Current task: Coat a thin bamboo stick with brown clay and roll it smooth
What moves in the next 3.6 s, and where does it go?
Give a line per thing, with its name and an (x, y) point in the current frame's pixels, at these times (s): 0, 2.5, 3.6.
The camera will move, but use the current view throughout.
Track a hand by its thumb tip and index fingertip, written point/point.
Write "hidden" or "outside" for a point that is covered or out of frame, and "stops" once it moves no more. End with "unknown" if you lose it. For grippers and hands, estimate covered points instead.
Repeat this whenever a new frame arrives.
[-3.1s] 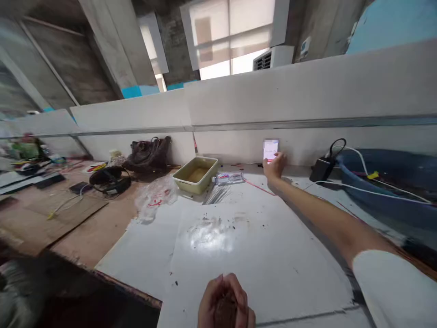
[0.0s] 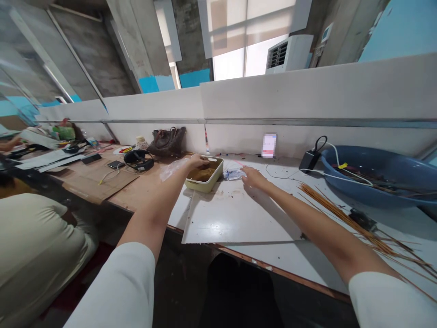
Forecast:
left hand: (212, 162)/(208, 163) (250, 183)/(256, 186) (260, 186)/(256, 174)
right hand: (243, 176)/(239, 170) (266, 185)/(269, 170) (258, 184)/(253, 194)

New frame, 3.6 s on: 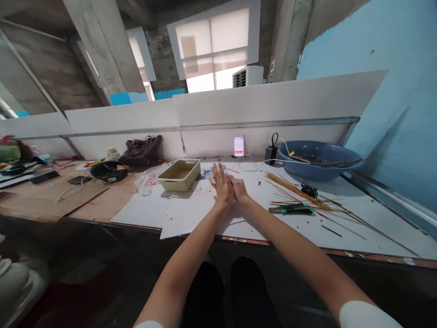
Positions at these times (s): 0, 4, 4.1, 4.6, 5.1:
lump of brown clay: hidden hidden (234, 186) (238, 186) (224, 185)
left hand: (229, 173)/(226, 165) (229, 174)/(231, 166) (226, 174)/(229, 167) (221, 173)/(227, 175) (220, 170)/(222, 177)
right hand: (228, 173)/(226, 184) (227, 173)/(226, 181) (228, 173)/(228, 179) (231, 171)/(231, 177) (237, 169)/(229, 172)

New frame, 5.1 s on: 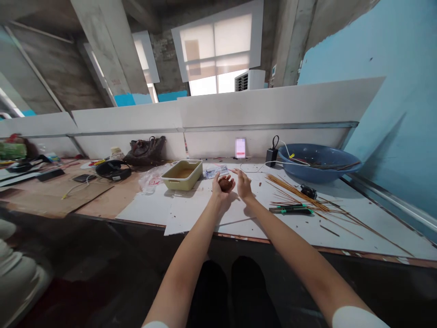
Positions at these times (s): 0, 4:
right hand: (238, 169)/(230, 172) (229, 173)/(227, 172)

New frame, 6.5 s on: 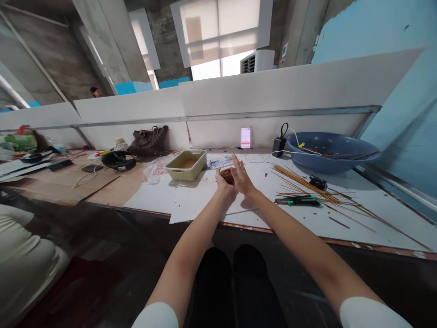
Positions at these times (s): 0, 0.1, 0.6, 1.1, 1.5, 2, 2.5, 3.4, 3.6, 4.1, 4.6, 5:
lump of brown clay: (227, 176) (228, 177) (235, 172) (245, 176) (244, 176) (235, 175) (250, 171) (237, 170) (234, 173) (239, 173) (244, 173) (248, 173)
left hand: (220, 165)/(228, 171) (221, 165)/(228, 172) (229, 164)/(234, 169) (241, 169)/(238, 155) (231, 166)/(230, 158) unknown
right hand: (231, 168)/(229, 157) (233, 166)/(232, 156) (239, 161)/(232, 167) (238, 164)/(242, 169) (239, 162)/(244, 173) (240, 162)/(237, 165) (259, 155)/(249, 165) (247, 156)/(240, 161) (243, 159)/(237, 164) (236, 164)/(242, 169) (239, 161)/(243, 167) (251, 155)/(247, 166)

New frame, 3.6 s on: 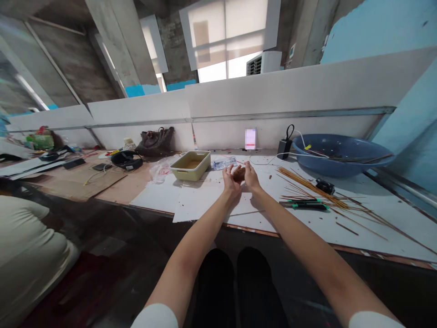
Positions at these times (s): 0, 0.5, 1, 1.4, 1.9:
lump of brown clay: (238, 174) (243, 174) (248, 174) stops
left hand: (226, 166)/(234, 163) (238, 162)/(239, 157) (241, 163)/(241, 157) (237, 167)/(241, 163) (242, 166)/(248, 167)
right hand: (247, 160)/(241, 165) (240, 165)/(246, 170) (244, 162)/(247, 168) (255, 155)/(252, 167) (259, 155)/(251, 166)

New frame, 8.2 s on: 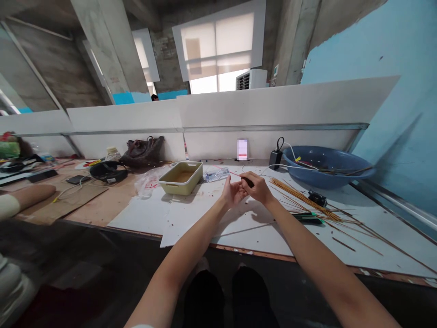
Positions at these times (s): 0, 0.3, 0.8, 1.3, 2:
lump of brown clay: (248, 182) (255, 179) (244, 184) (235, 188) (229, 186)
left hand: (230, 175)/(246, 178) (233, 173)/(239, 175) (232, 177)/(238, 178) (229, 174)/(234, 180) (230, 168)/(232, 175)
right hand: (241, 179)/(239, 178) (254, 165)/(250, 175) unknown

